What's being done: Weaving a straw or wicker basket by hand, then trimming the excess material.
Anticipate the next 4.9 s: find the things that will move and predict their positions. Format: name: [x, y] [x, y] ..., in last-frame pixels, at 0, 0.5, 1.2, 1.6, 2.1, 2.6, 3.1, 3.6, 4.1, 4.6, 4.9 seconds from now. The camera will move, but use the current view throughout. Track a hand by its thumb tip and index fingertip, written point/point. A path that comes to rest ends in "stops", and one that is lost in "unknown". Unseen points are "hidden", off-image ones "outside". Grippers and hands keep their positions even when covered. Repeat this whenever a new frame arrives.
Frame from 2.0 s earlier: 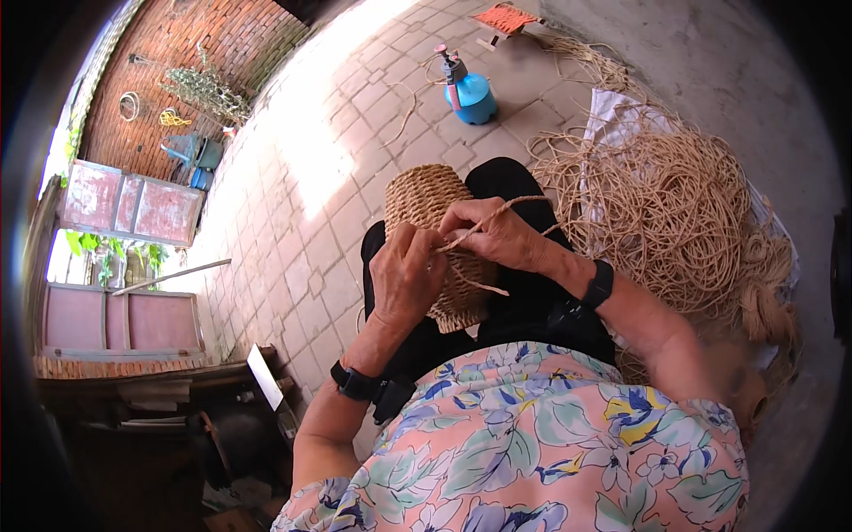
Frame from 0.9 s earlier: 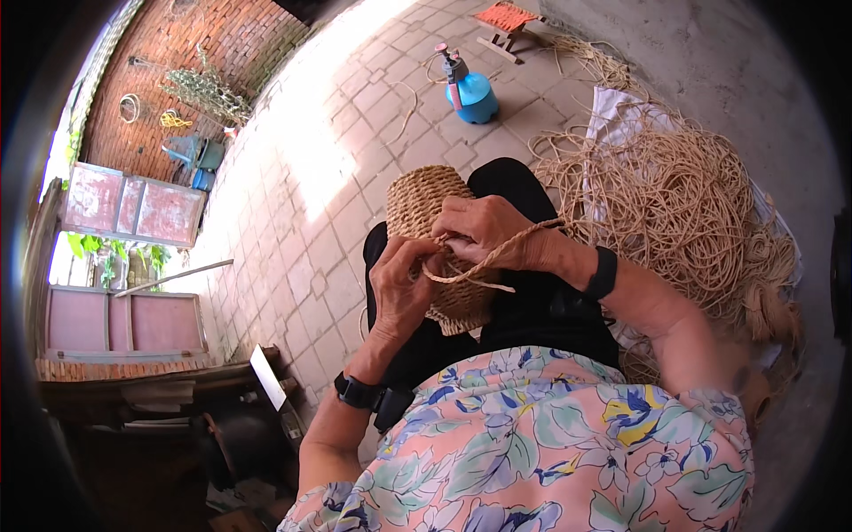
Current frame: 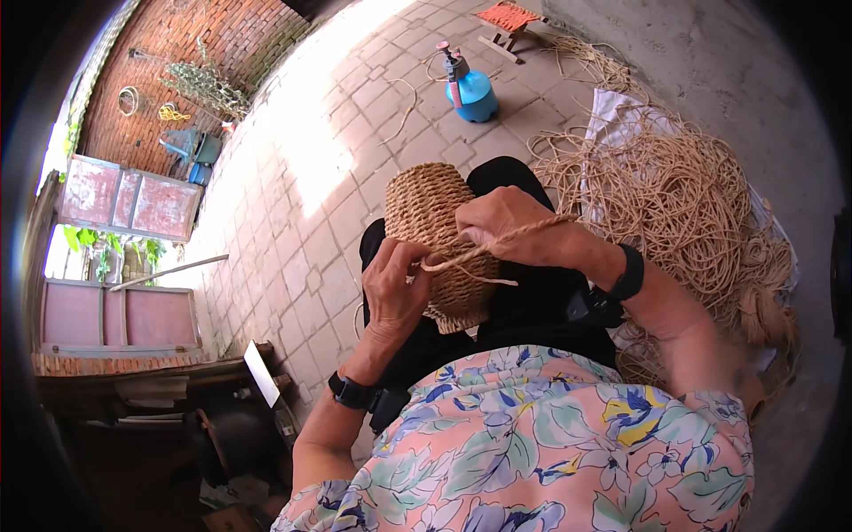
woven straw basket: [439, 243] [440, 244] [434, 238] [435, 238] [435, 242] [436, 242] [423, 245] [406, 254] stops
twisted straw cord: [493, 243] [490, 234] [466, 187] [466, 192] [481, 203] [523, 241] [513, 247] stops
left hand: [430, 259]/[423, 256] [424, 278]/[418, 278] [415, 261]/[423, 289] [420, 269]/[428, 295] [415, 278]/[415, 275] [423, 255]/[414, 230] [397, 262]/[382, 236] [379, 274]/[364, 256] [374, 267]/[362, 247] [403, 329]/[373, 271] [403, 327]/[368, 270]
right hand: [469, 234]/[467, 224] [484, 212]/[491, 214] [433, 214]/[447, 225] [439, 213]/[455, 224] [459, 207]/[459, 201] [623, 218]/[619, 226] [592, 298]/[592, 305] [548, 307]/[546, 298] [661, 257]/[657, 259] [673, 287]/[669, 292] [707, 302]/[706, 309]

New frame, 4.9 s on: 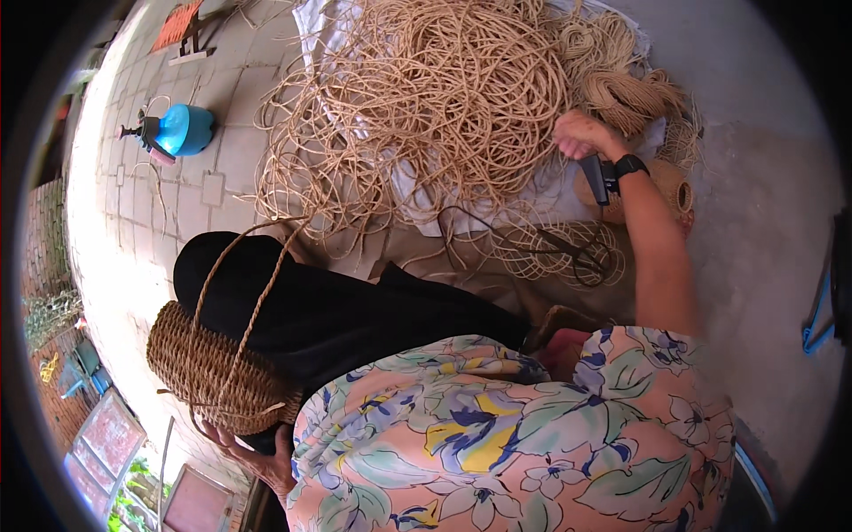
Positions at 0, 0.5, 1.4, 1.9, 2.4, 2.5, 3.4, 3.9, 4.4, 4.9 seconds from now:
woven straw basket: [220, 371] [223, 362] [224, 375] [221, 380] [219, 390] [217, 395] [223, 381] [221, 390] [219, 394] [217, 385]
black-handled scissors: [575, 249] [581, 254] [411, 277] [317, 344] [278, 383] [254, 400] [281, 368] [239, 380] [278, 351] [272, 366]
twisted straw cord: [264, 293] [264, 293] [264, 293] [264, 293] [200, 288] [193, 293] [238, 286] [236, 288] [267, 315] [282, 329]
left hand: [276, 426]/[214, 423] [271, 406]/[218, 405] [257, 396]/[228, 395] [261, 397]/[229, 394] [231, 409]/[229, 409] [226, 413]/[225, 413] [201, 365]/[189, 357] [196, 369]/[193, 361] [227, 388]/[212, 375] [253, 403]/[245, 408]
right hand: [546, 130]/[550, 135] [548, 234]/[550, 219] [341, 200]/[350, 201] [377, 332]/[330, 316] [325, 364]/[283, 344] [299, 371]/[256, 359] [325, 356]/[299, 335] [280, 355]/[251, 337] [320, 331]/[295, 313] [316, 331]/[283, 330]

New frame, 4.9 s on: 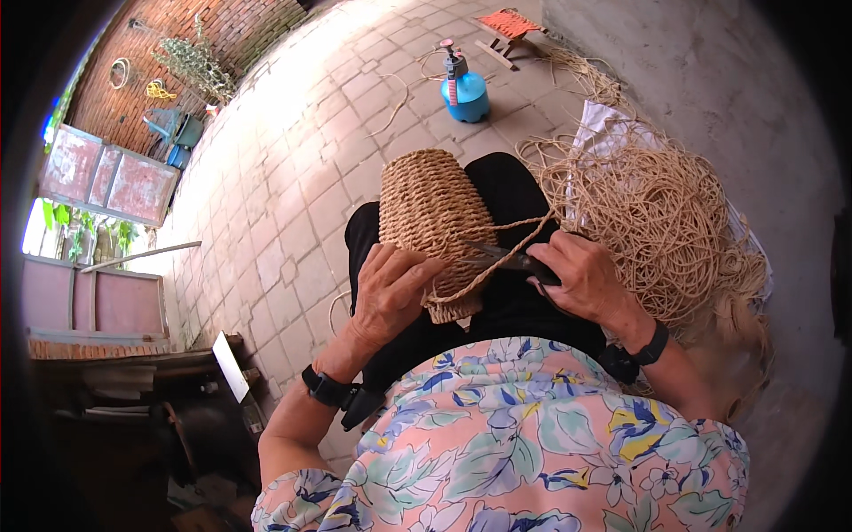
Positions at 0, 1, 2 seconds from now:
black-handled scissors: [516, 262] [533, 284] [473, 245]
twisted straw cord: [498, 262] [507, 234] [528, 209]
left hand: [432, 275]/[438, 268] [450, 233]/[471, 222] [495, 222]/[486, 205]
right hand: [537, 281]/[535, 255] [547, 307]/[550, 282] [485, 274]/[482, 223]

